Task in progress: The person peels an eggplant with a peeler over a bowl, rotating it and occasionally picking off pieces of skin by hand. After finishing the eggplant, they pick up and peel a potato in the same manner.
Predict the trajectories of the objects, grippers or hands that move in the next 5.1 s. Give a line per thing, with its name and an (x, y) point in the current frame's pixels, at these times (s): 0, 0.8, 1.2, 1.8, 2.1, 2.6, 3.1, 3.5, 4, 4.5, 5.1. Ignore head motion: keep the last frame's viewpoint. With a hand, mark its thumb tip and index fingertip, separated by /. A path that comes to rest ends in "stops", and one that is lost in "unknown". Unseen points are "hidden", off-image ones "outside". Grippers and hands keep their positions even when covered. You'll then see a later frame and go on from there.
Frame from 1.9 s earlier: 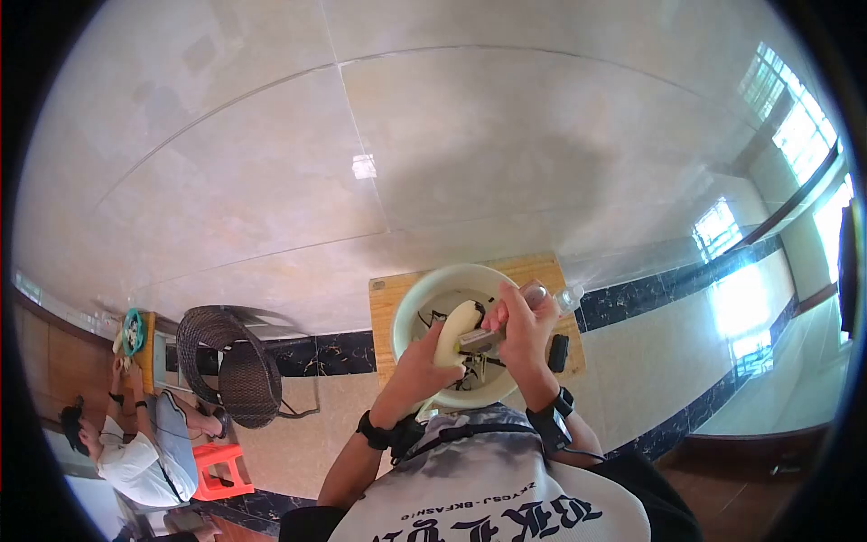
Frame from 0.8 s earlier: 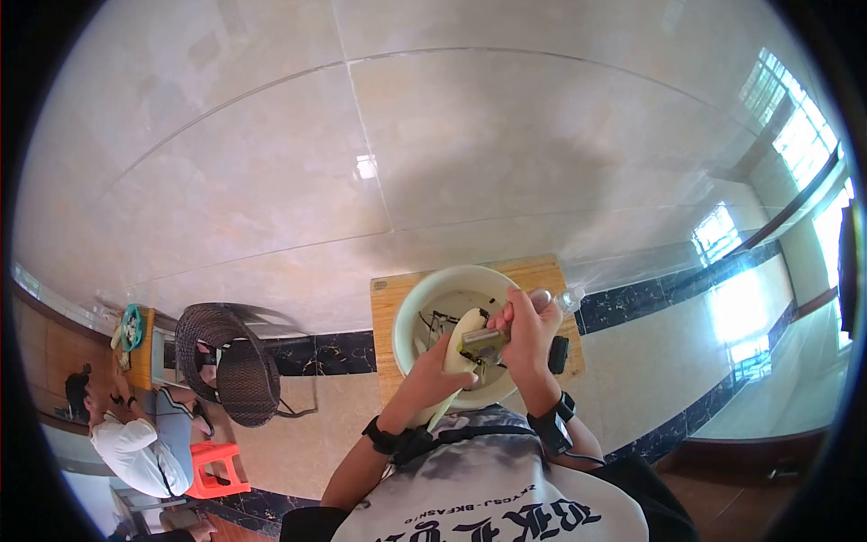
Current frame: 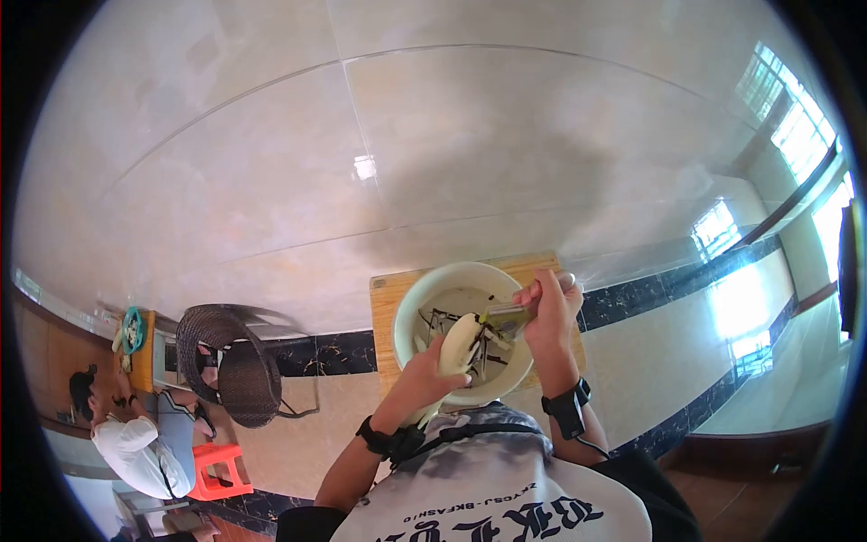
partly peeled eggplant: (451, 359) (451, 356) (456, 358) (437, 356) (438, 355) (451, 354) (460, 357) (452, 354) (430, 347) (443, 345) (452, 346)
green and silver peeler: (516, 312) (491, 335) (489, 337) (512, 315) (509, 322) (500, 339) (496, 333) (514, 317) (500, 317) (497, 322) (497, 324)
left hand: (466, 381)/(452, 340) (474, 378)/(462, 337) (474, 381)/(465, 337) (459, 373)/(444, 335) (459, 373)/(441, 336) (472, 379)/(464, 332) (475, 386)/(467, 338) (470, 381)/(460, 340) (454, 366)/(447, 342) (463, 365)/(451, 327) (475, 370)/(469, 335)
right hand: (539, 267)/(549, 287) (506, 283)/(514, 304) (508, 290)/(514, 306) (541, 259)/(541, 272) (547, 273)/(539, 284) (519, 280)/(525, 298) (513, 268)/(524, 293) (529, 252)/(537, 276) (524, 279)/(531, 280) (526, 279)/(527, 280) (517, 270)/(526, 278)

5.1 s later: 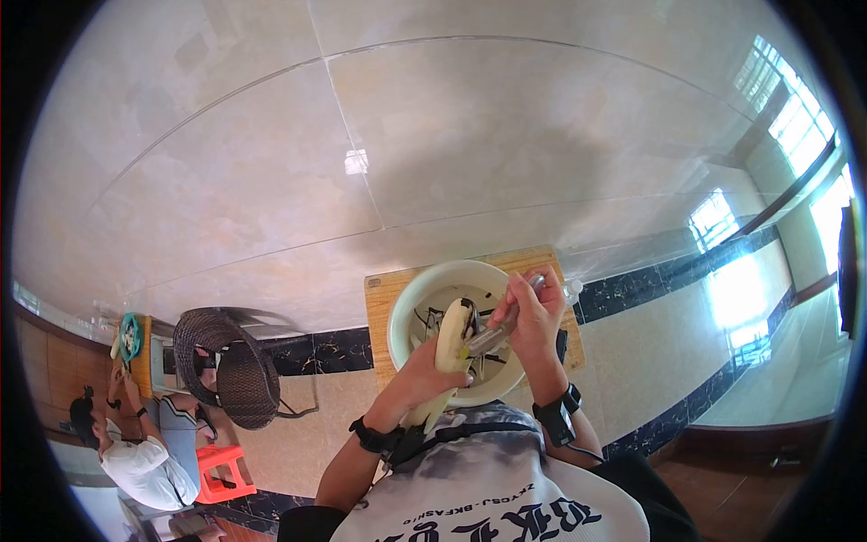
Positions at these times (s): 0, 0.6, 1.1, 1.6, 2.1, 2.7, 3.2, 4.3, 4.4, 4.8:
partly peeled eggplant: (448, 352) (451, 354) (450, 360) (448, 353) (446, 353) (428, 342) (453, 328) (444, 316) stops
green and silver peeler: (494, 332) (490, 332) (512, 307) (482, 337) (474, 343) (493, 327) (509, 307) (495, 324) (495, 325) (488, 324)
left hand: (472, 378)/(465, 340) (468, 383)/(469, 349) (466, 388)/(461, 358) (466, 385)/(463, 343) (464, 383)/(462, 344) (452, 368)/(443, 330) (452, 385)/(442, 336) (447, 385)/(461, 345) stops
right hand: (515, 275)/(524, 284) (512, 277)/(516, 285) (542, 256)/(544, 261) (499, 285)/(507, 289) (494, 291)/(501, 294) (474, 288)/(482, 278) (482, 279)/(485, 260) (519, 260)/(521, 278) (521, 259)/(522, 277) (515, 265)/(515, 278)

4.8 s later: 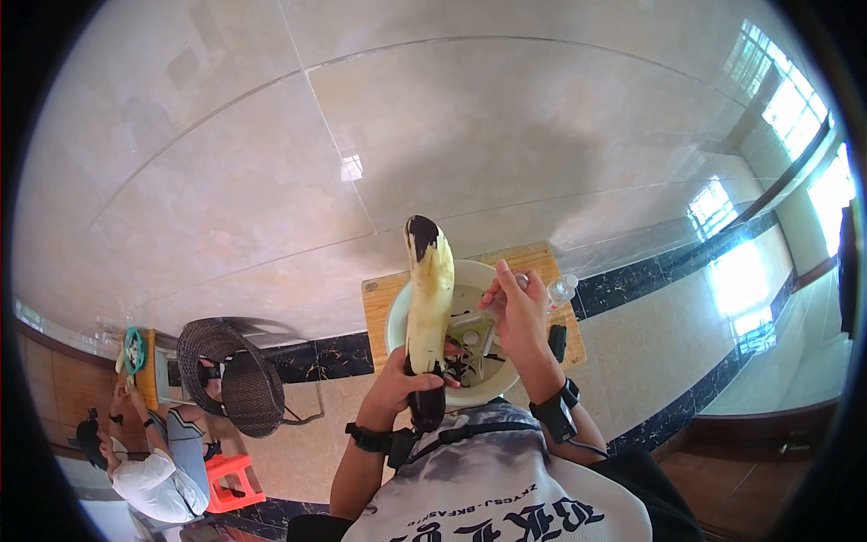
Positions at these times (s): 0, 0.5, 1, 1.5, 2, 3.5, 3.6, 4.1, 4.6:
partly peeled eggplant: (429, 318) (422, 323) (414, 325) (412, 330) (416, 330) (400, 312) (400, 314) stops
green and silver peeler: (480, 324) (473, 324) (478, 322) (479, 324) (473, 324) (448, 314) stops
left hand: (441, 382)/(450, 345) (437, 382)/(443, 342) (431, 382)/(442, 341) (429, 375)/(439, 338) (433, 377)/(442, 339) (426, 375)/(431, 325) stops
right hand: (504, 263)/(505, 276) (500, 273)/(498, 275) (510, 274)/(511, 273) (512, 275)/(511, 274) (500, 278)/(501, 275) (477, 372)/(470, 356) (472, 374)/(464, 357) (459, 371)/(457, 353) (462, 364)/(465, 350)

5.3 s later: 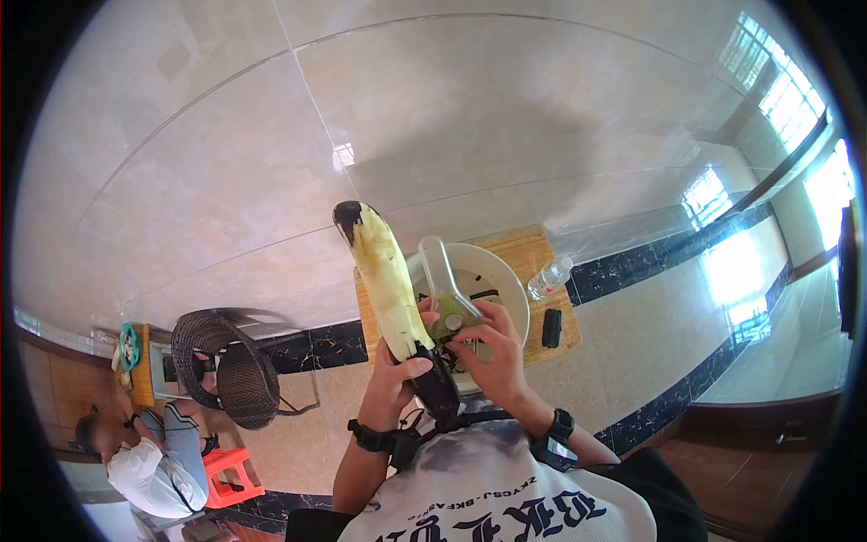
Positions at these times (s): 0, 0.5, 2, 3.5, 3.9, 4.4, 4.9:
partly peeled eggplant: (394, 305) (391, 309) (383, 304) (363, 305) (361, 307) (376, 304) (379, 302)
green and silver peeler: (444, 297) (444, 295) (441, 294) (415, 289) (414, 291) (429, 291) (440, 294)
left hand: (429, 366)/(431, 312) (431, 367)/(434, 316) (425, 364)/(422, 316) (399, 353)/(402, 314) (398, 356)/(392, 309) (412, 359)/(410, 316) (431, 363)/(425, 317)
right hand: (452, 349)/(458, 337) (451, 345)/(456, 336) (450, 344)/(456, 333) (477, 325)/(483, 318) (474, 320)/(479, 313) (449, 334)/(442, 317) (446, 333)/(440, 328)

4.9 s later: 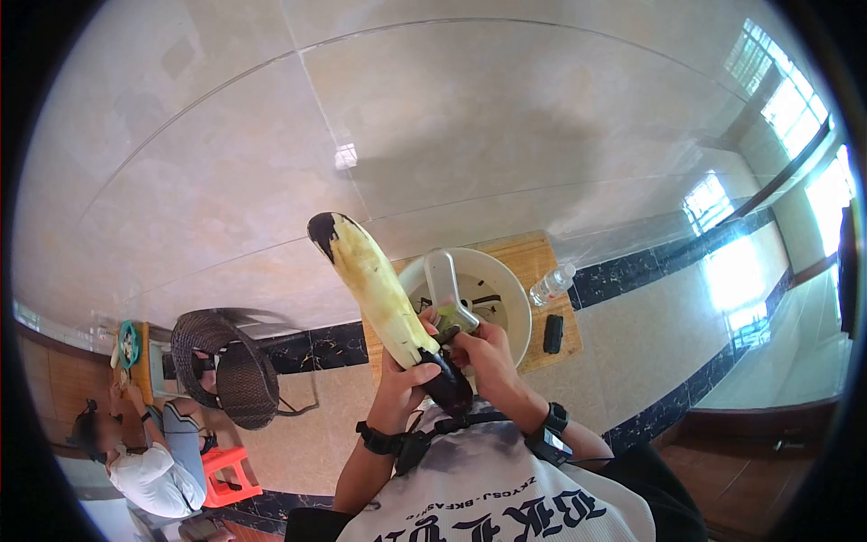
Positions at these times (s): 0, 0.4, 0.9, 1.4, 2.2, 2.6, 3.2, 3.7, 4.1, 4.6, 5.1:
partly peeled eggplant: (387, 309) (380, 311) (378, 313) (376, 317) (372, 321) (369, 321) (356, 322) (354, 320) (402, 309) (417, 308) (440, 333)
green and silver peeler: (447, 301) (439, 301) (437, 301) (434, 303) (430, 306) (427, 305) (408, 303) (407, 304) (445, 313) (488, 312) (495, 316)
left hand: (439, 371)/(432, 324) (425, 364)/(420, 326) (423, 365)/(418, 326) (421, 368)/(416, 326) (416, 372)/(412, 329) (414, 371)/(409, 329) (393, 362)/(388, 322) (395, 364)/(388, 325) (421, 367)/(423, 330) (433, 367)/(430, 332) (439, 374)/(440, 345)
right hand: (452, 339)/(446, 334) (453, 350)/(441, 326) (452, 352)/(442, 331) (452, 355)/(442, 334) (448, 355)/(439, 337) (443, 355)/(434, 334) (461, 344)/(456, 336) (477, 334)/(478, 330) (467, 284)/(448, 285) (502, 259)/(492, 266) (523, 250)/(513, 257)

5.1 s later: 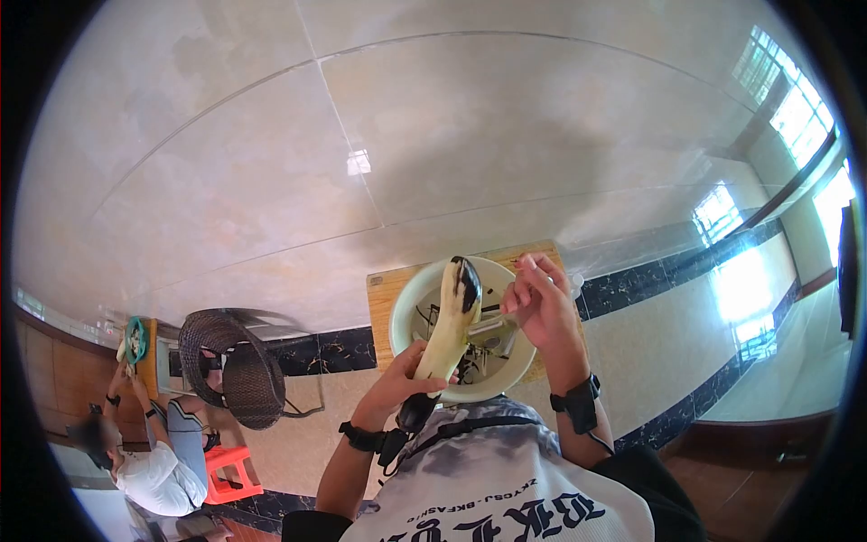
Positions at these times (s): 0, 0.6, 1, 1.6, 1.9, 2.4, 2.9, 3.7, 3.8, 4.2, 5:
partly peeled eggplant: (447, 339) (442, 351) (419, 346) (423, 347) (425, 349) (433, 350) (446, 353) (447, 359) (447, 359) (453, 361) (441, 351)
green and silver peeler: (501, 322) (499, 327) (504, 336) (505, 338) (504, 339) (503, 333) (483, 342) (481, 341) (481, 341) (491, 321) (479, 346)
left hand: (445, 378)/(447, 350) (461, 376)/(453, 346) (439, 367)/(431, 345) (442, 368)/(434, 346) (445, 371)/(435, 345) (452, 369)/(441, 346) (463, 382)/(450, 343) (463, 384)/(449, 348) (459, 384)/(446, 349) (461, 388)/(447, 354) (459, 384)/(449, 344)
right hand: (529, 259)/(520, 266) (522, 267)/(519, 269) (499, 295)/(495, 290) (486, 307)/(488, 307) (487, 306)/(488, 309) (504, 287)/(500, 295) (490, 275)/(493, 282) (490, 273)/(498, 276) (491, 272)/(498, 277) (510, 253)/(514, 261) (489, 277)/(498, 281)

